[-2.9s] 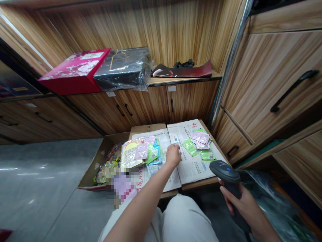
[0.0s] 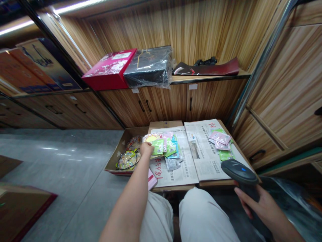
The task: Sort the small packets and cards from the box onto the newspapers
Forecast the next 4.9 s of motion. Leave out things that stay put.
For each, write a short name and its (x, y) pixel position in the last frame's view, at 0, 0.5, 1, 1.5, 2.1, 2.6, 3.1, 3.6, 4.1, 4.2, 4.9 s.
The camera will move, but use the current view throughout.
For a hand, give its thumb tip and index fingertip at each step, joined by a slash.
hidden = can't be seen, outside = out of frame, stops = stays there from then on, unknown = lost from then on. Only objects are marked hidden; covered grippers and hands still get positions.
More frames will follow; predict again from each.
black barcode scanner: (245, 182) (250, 183) (267, 179) (266, 181) (257, 180) (250, 185) (250, 185) (247, 184) stops
pink packet: (222, 138) (222, 138) (222, 138) (219, 135) (202, 136) (200, 143) (199, 145) (167, 139) (165, 142) (165, 142) (167, 138)
left hand: (153, 149)/(152, 146) (168, 139)/(168, 136) (212, 141)/(211, 138) (222, 140)/(211, 135) (202, 138)/(198, 137) (199, 143)/(194, 143) (198, 145)/(194, 144) (165, 139)/(164, 137) (162, 142)/(161, 140) (162, 142)/(161, 141) (172, 151)/(176, 146)
right hand: (233, 187)/(236, 186) (239, 185)/(240, 184) (256, 179)/(254, 180) (255, 181)/(254, 182) (248, 183)/(246, 183) (240, 187)/(238, 187) (239, 187)/(238, 186) (236, 188)/(237, 186) stops

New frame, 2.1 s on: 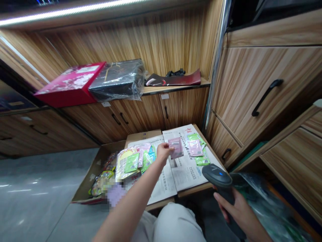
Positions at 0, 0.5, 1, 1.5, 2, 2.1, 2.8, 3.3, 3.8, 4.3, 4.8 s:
black barcode scanner: (222, 186) (216, 192) (216, 193) (214, 192) (213, 191) (214, 191) (214, 192) (227, 187) (234, 186) (223, 189) (215, 191)
pink packet: (176, 147) (174, 155) (173, 156) (143, 154) (142, 157) (143, 157) (143, 153) (142, 157) stops
pink packet: (195, 148) (195, 148) (195, 148) (195, 148) (195, 148) (195, 148) (195, 148) (195, 148) (194, 148) (176, 151) (174, 156)
left hand: (176, 149)/(173, 148) (174, 155)/(169, 155) (173, 156)/(169, 155) (141, 154)/(141, 153) (139, 158)/(138, 156) (139, 159)/(137, 157) (149, 167)/(153, 160) (181, 161)/(182, 156) (195, 153)/(188, 151) (179, 159)/(172, 156) (174, 163)/(169, 161)
right hand: (214, 191)/(215, 190) (207, 197)/(208, 196) (206, 198)/(208, 195) (203, 199)/(207, 196) (203, 199)/(207, 197) (203, 199)/(207, 196) (204, 198)/(207, 195) (217, 189)/(219, 188) (224, 187)/(226, 187) (214, 194)/(216, 195) (206, 196)/(208, 196)

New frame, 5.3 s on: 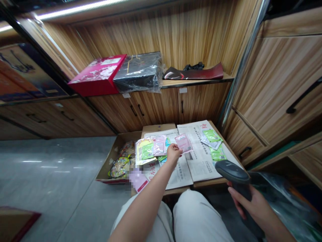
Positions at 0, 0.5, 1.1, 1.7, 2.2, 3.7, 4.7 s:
black barcode scanner: (238, 182) (236, 182) (236, 182) (249, 182) (263, 179) (244, 177) (235, 182)
pink packet: (183, 143) (156, 146) (152, 148) stops
green packet: (211, 136) (211, 136) (211, 136) (211, 136) (212, 132) (196, 139) (165, 140)
left hand: (184, 150)/(178, 148) (148, 152)/(149, 149) (163, 159)/(157, 149) (188, 155)/(186, 146) (221, 147)/(221, 139) (195, 146)/(191, 144) (163, 146)/(164, 143)
right hand: (227, 186)/(228, 185) (225, 187)/(227, 186) (225, 188)/(228, 188) (237, 182)/(238, 182) (251, 178)/(252, 180) (235, 181)/(235, 184) (225, 185)/(225, 185)

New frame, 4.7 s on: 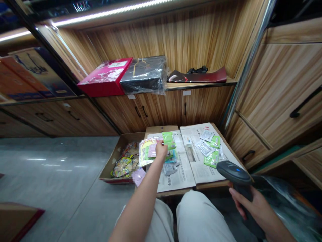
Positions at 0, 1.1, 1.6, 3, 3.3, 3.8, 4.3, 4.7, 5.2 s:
black barcode scanner: (240, 183) (239, 184) (251, 184) (251, 184) (243, 181) (243, 177) (242, 180) stops
green packet: (169, 141) (149, 150) (162, 147) stops
silver packet: (204, 149) (204, 149) (204, 149) (195, 150) (198, 149) (201, 150) (190, 145) (155, 144) (154, 150)
left hand: (167, 146)/(167, 144) (161, 155)/(162, 151) (193, 154)/(192, 151) (198, 154)/(192, 150) (201, 154)/(196, 150) (203, 155)/(197, 150) (189, 146)/(186, 144) (154, 141)/(154, 141) (151, 148)/(148, 145)
right hand: (229, 186)/(229, 187) (228, 188)/(229, 187) (240, 185)/(239, 185) (240, 185)/(238, 186) (232, 182)/(232, 183) (230, 177)/(232, 183) (229, 181)/(232, 184) (229, 183)/(231, 186) (229, 185)/(232, 186)

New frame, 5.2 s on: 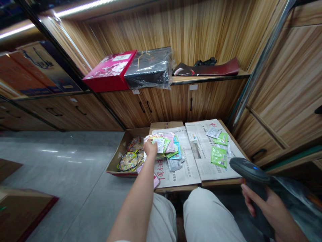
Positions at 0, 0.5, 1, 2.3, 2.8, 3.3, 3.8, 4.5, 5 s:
black barcode scanner: (255, 181) (259, 181) (266, 183) (236, 168) (236, 174) (238, 176) stops
green packet: (219, 156) (219, 156) (219, 156) (196, 142) (193, 142) (191, 140) (168, 138) (170, 138) (171, 138)
left hand: (156, 143)/(153, 141) (165, 138)/(161, 134) (214, 156)/(210, 148) (197, 149)/(193, 146) (194, 147)/(190, 145) (190, 145)/(188, 142) (164, 141)/(164, 138) (169, 144)/(171, 144) (176, 149)/(174, 146)
right hand: (239, 184)/(241, 185) (243, 183)/(244, 184) (254, 180)/(254, 183) (225, 176)/(230, 174) (224, 181)/(229, 183) (226, 180)/(229, 182) stops

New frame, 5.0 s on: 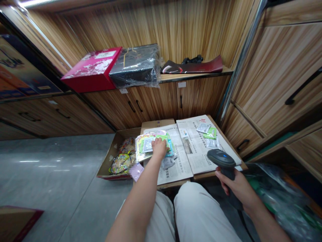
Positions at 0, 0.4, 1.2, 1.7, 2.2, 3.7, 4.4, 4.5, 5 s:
black barcode scanner: (225, 166) (226, 166) (227, 166) (227, 166) (235, 165) (232, 169) (225, 171) stops
silver packet: (203, 128) (203, 128) (203, 128) (203, 128) (203, 128) (192, 141) (191, 142) (190, 143) (186, 140)
left hand: (168, 148)/(166, 144) (169, 145)/(166, 140) (173, 145)/(171, 141) (171, 143)/(165, 137) (179, 142)/(174, 136) (190, 145)/(186, 142) (188, 146)/(186, 143) (187, 146)/(186, 144) (183, 143)/(181, 143)
right hand: (214, 170)/(217, 171) (216, 170)/(218, 171) (216, 170)/(219, 171) (216, 170)/(219, 171) (224, 170)/(225, 171) (223, 175)/(227, 178) (217, 178)/(220, 179) stops

